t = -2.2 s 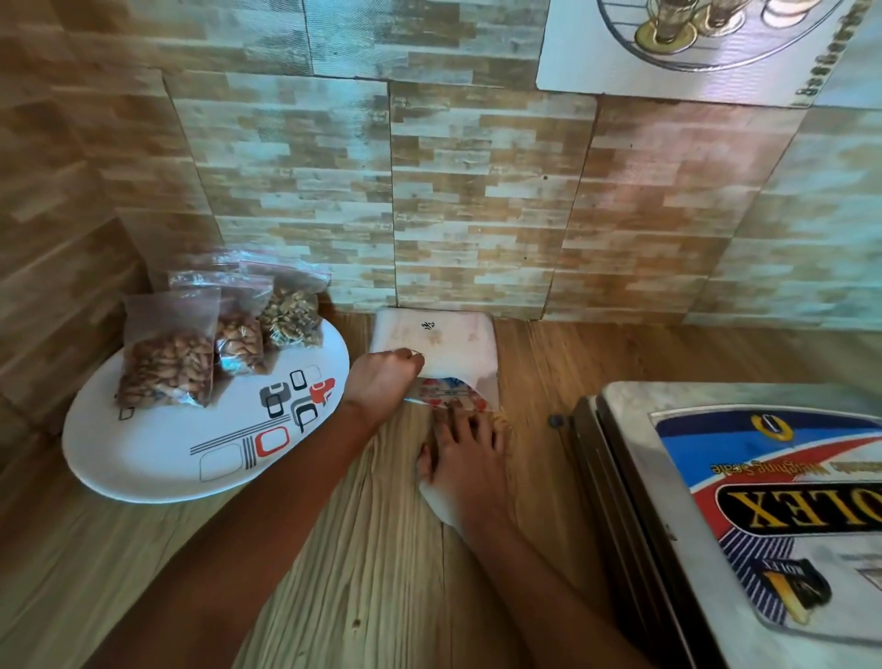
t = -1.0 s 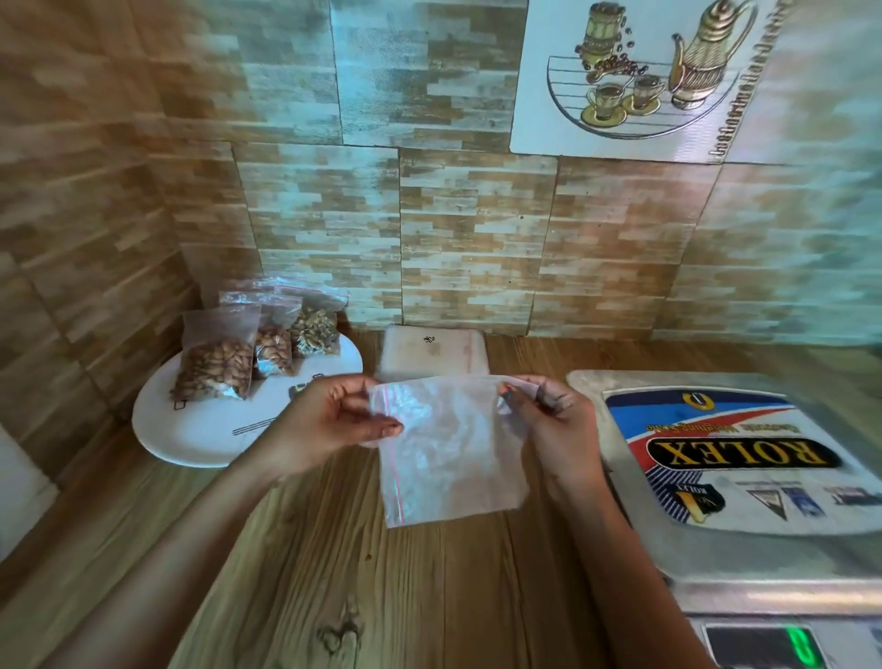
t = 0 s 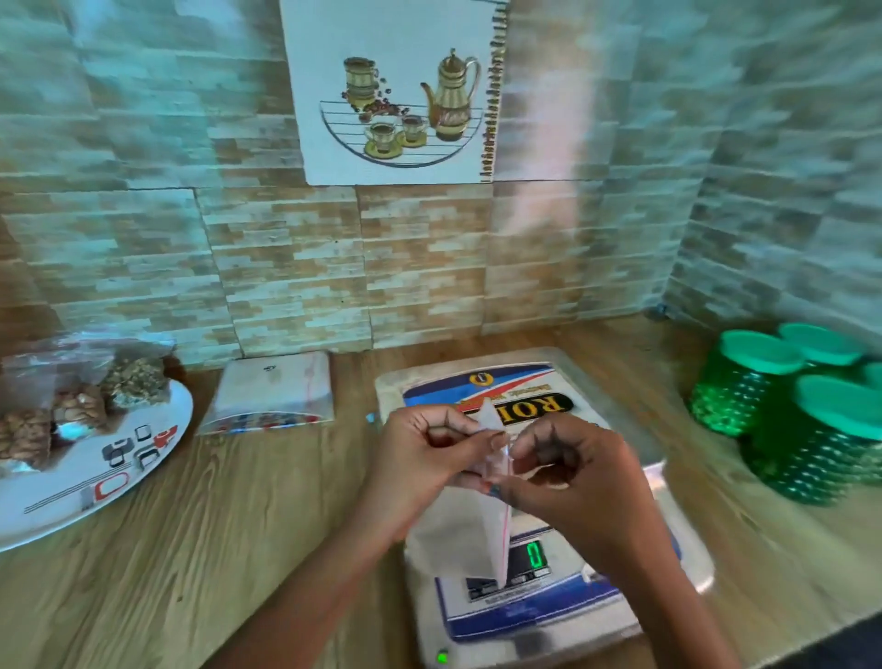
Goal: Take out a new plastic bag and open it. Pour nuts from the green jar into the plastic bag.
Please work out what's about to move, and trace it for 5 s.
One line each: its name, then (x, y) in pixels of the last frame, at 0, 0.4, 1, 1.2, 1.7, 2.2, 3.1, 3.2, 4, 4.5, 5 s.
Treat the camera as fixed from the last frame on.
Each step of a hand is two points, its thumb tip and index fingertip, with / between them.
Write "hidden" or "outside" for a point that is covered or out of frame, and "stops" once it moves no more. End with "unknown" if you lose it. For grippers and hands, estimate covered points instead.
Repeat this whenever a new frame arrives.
clear zip plastic bag: (469, 527) (625, 489) (725, 477) (731, 438) (753, 452) (748, 486) (744, 500) (742, 422) (696, 427) (701, 436) (708, 435)
left hand: (500, 442)/(493, 444) (664, 427)/(665, 429) (721, 416)/(747, 394) (702, 405)/(735, 381) (749, 414)/(796, 393) (757, 439)/(806, 431) (713, 468)/(724, 429) (717, 431)/(735, 384) (708, 393)/(712, 372) (715, 391)/(715, 379) (733, 349)/(727, 339)
right hand: (483, 488)/(508, 467) (660, 458)/(678, 446) (731, 438)/(735, 409) (777, 421)/(758, 402) (753, 446)/(730, 421) (761, 504)/(739, 490) (779, 505)/(747, 491) (783, 499)/(752, 471) (724, 435)/(718, 432) (722, 421)/(708, 388) (745, 378)/(722, 319)

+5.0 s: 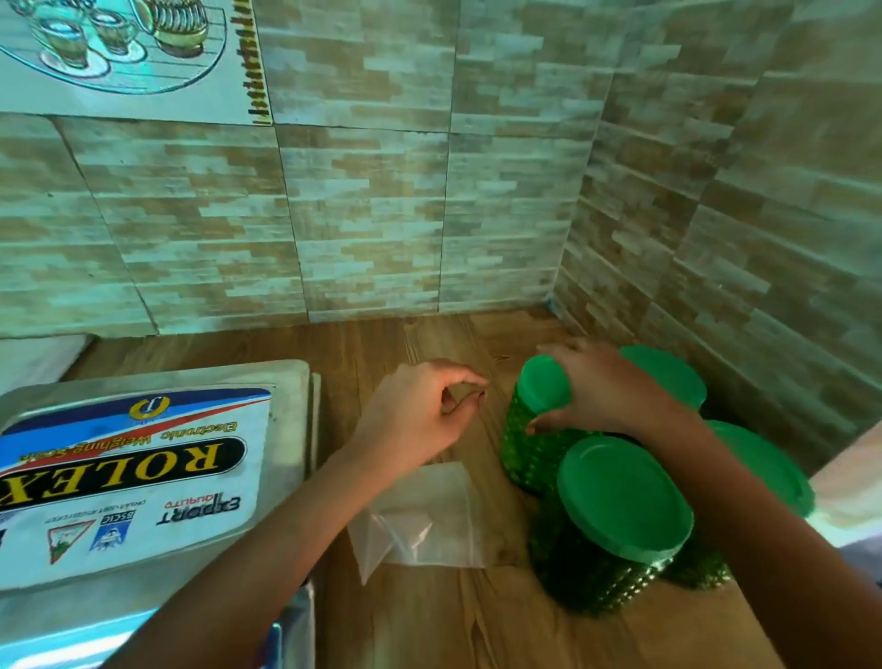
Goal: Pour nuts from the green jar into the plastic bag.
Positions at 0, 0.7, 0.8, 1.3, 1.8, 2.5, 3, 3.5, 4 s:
green textured jar: (547, 433) (500, 432) (501, 432) (498, 438) stops
round green jar lid: (562, 383) (503, 384) (508, 383) stops
left hand: (483, 396)/(496, 378) (489, 384)/(484, 344) (507, 392)/(490, 336) (533, 409)/(521, 348) (534, 392)/(517, 345) (535, 369)/(501, 334) (505, 389)/(468, 392) (506, 381)/(473, 362) (526, 385)/(496, 344)
right hand: (524, 431)/(533, 340) (506, 440)/(502, 320) (520, 442)/(517, 327) (513, 447)/(508, 355) (520, 451)/(505, 369) (517, 455)/(501, 375) stops

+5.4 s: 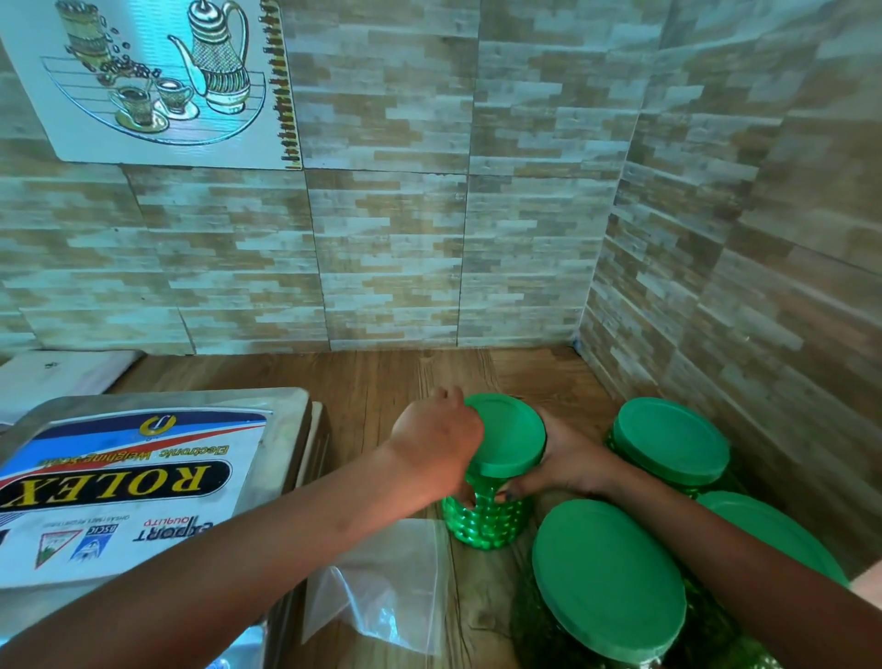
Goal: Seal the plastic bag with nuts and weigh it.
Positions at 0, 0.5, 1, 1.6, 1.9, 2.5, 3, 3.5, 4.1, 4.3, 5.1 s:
clear zip plastic bag: (379, 584) (379, 584) (379, 584) (379, 584) (379, 584) (359, 562) (437, 510) (432, 526) (439, 495) (441, 495) (447, 488)
green textured jar: (491, 486) (488, 483) (489, 471) (487, 468) (488, 469) (509, 419) (501, 388) (509, 407) (519, 405) stops
round green jar lid: (498, 435) (500, 428) (411, 390) (407, 419) (399, 425) stops
left hand: (470, 492)/(464, 407) (501, 476)/(511, 386) (446, 409)/(405, 364) (434, 432)/(398, 379) (412, 453)/(404, 446) (438, 579)/(425, 570) (423, 485)/(431, 467) (426, 484)/(445, 443) (442, 486)/(454, 424) (456, 489)/(464, 441) (464, 494)/(472, 459)
right hand: (502, 508)/(498, 415) (501, 507)/(493, 419) (501, 510)/(496, 417) (500, 512)/(496, 418) (508, 511)/(493, 420) (505, 472)/(513, 360) (514, 478)/(499, 313) (492, 504)/(464, 357) (529, 452)/(455, 378) (523, 452)/(452, 379) (521, 439)/(448, 375)

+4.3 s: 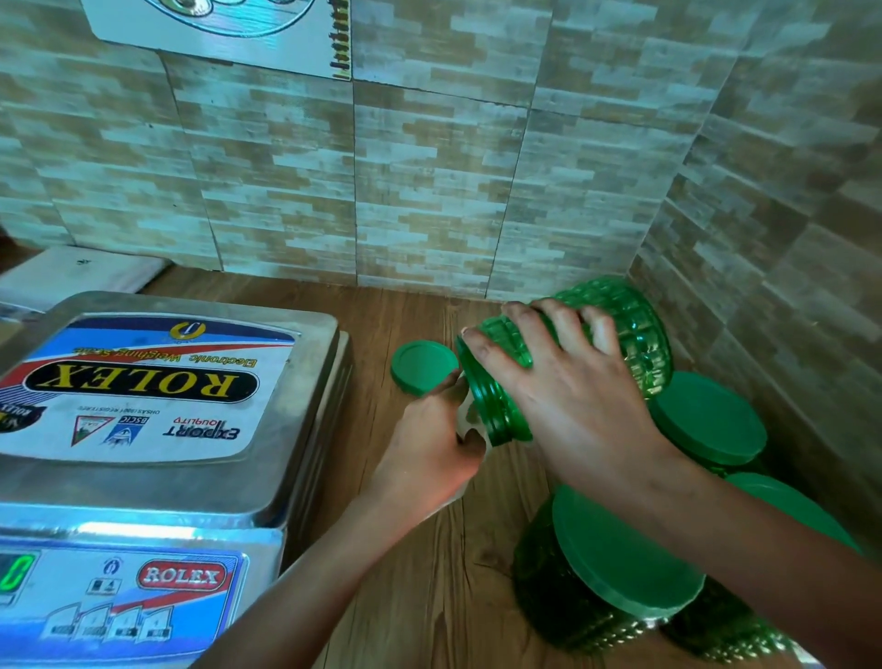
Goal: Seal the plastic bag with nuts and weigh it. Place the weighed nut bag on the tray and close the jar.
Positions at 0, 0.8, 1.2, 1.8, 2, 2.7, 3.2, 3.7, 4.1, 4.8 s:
clear zip plastic bag: (466, 436) (473, 431) (474, 430) (466, 434) (465, 435) (463, 443) (457, 445) (449, 443) (429, 483) (374, 621)
green textured jar: (565, 356) (570, 354) (569, 351) (565, 354) (564, 358) (576, 362) (549, 370) (541, 423) (542, 454) (542, 454)
left hand: (481, 433)/(495, 388) (488, 439)/(500, 406) (483, 440)/(498, 395) (479, 443)/(488, 376) (478, 441)/(490, 379) (478, 445)/(480, 371) (456, 439)/(460, 381) (450, 455)/(449, 433) (412, 495)/(421, 482) (323, 567)/(331, 557)
right hand: (560, 405)/(496, 322) (562, 390)/(491, 317) (533, 376)/(459, 301) (535, 396)/(463, 314) (535, 398)/(464, 310) (560, 430)/(502, 325) (524, 438)/(530, 299) (525, 436)/(608, 438) (484, 441)/(463, 396) (460, 568)/(457, 566)

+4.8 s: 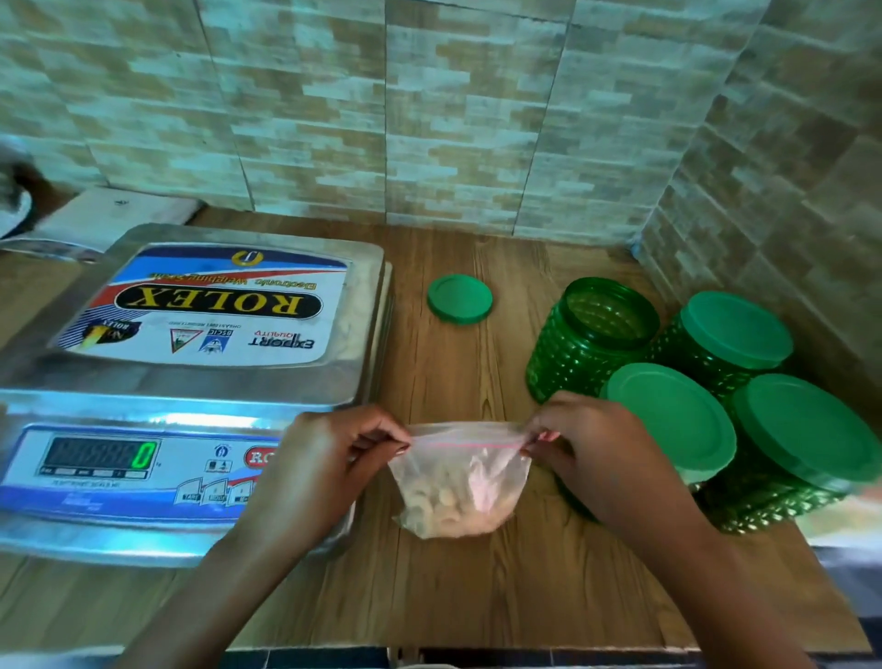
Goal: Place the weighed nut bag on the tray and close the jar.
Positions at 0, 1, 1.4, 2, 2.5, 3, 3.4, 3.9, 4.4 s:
clear zip plastic bag: (459, 479) (455, 496) stops
left hand: (405, 446)/(415, 435) (393, 462)/(400, 458) (411, 466)/(416, 466) (424, 471)/(425, 463) (433, 472)/(440, 464) (442, 471)/(446, 465) (442, 469)/(453, 466) (454, 469)/(458, 468) (413, 465)/(416, 465)
right hand: (520, 448)/(518, 446) (528, 469)/(529, 468) (511, 465)/(516, 468) (498, 470)/(506, 468) (497, 468)/(497, 468) (485, 470)/(489, 467) (479, 470)/(475, 466) (470, 462)/(456, 464) (492, 461)/(482, 468)

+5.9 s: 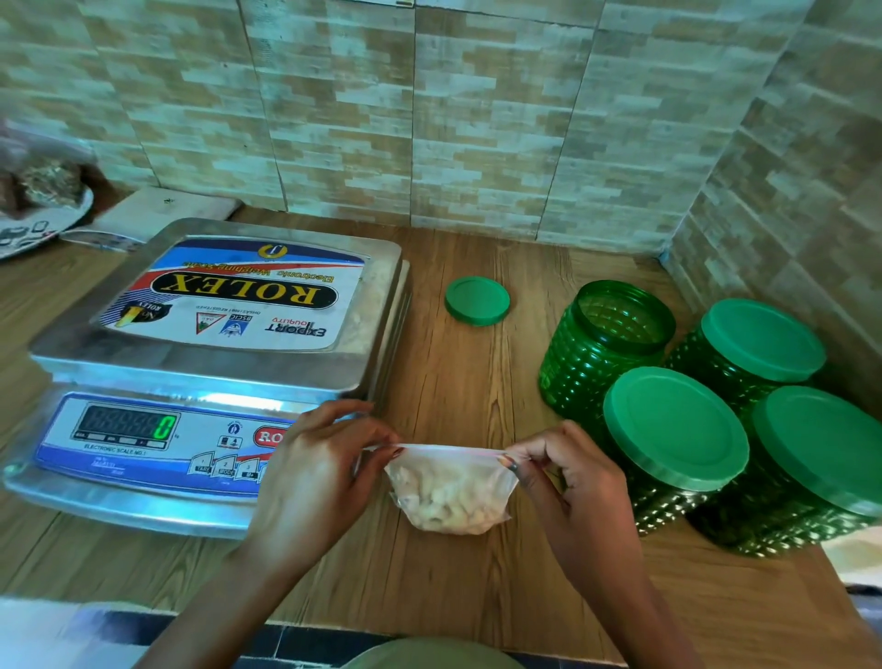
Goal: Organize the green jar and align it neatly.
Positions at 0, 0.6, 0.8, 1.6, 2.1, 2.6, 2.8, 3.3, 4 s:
clear zip plastic bag: (451, 488) (451, 486) (458, 468) (276, 280) (246, 270) (240, 277) (241, 277) (216, 272) (218, 277)
left hand: (387, 444)/(391, 445) (436, 515)/(374, 384) (431, 512)/(377, 394) (227, 316)/(225, 283) (213, 281)/(211, 249) (180, 275)/(202, 238) (184, 276)/(204, 240) (121, 306)/(146, 268) outside
right hand: (513, 458)/(507, 466) (436, 548)/(457, 452) (444, 525)/(465, 474) (233, 323)/(275, 268) (241, 271)/(243, 214) (240, 274)/(251, 263) (243, 273)/(252, 265) (251, 302)/(243, 279) (409, 502)/(421, 469)

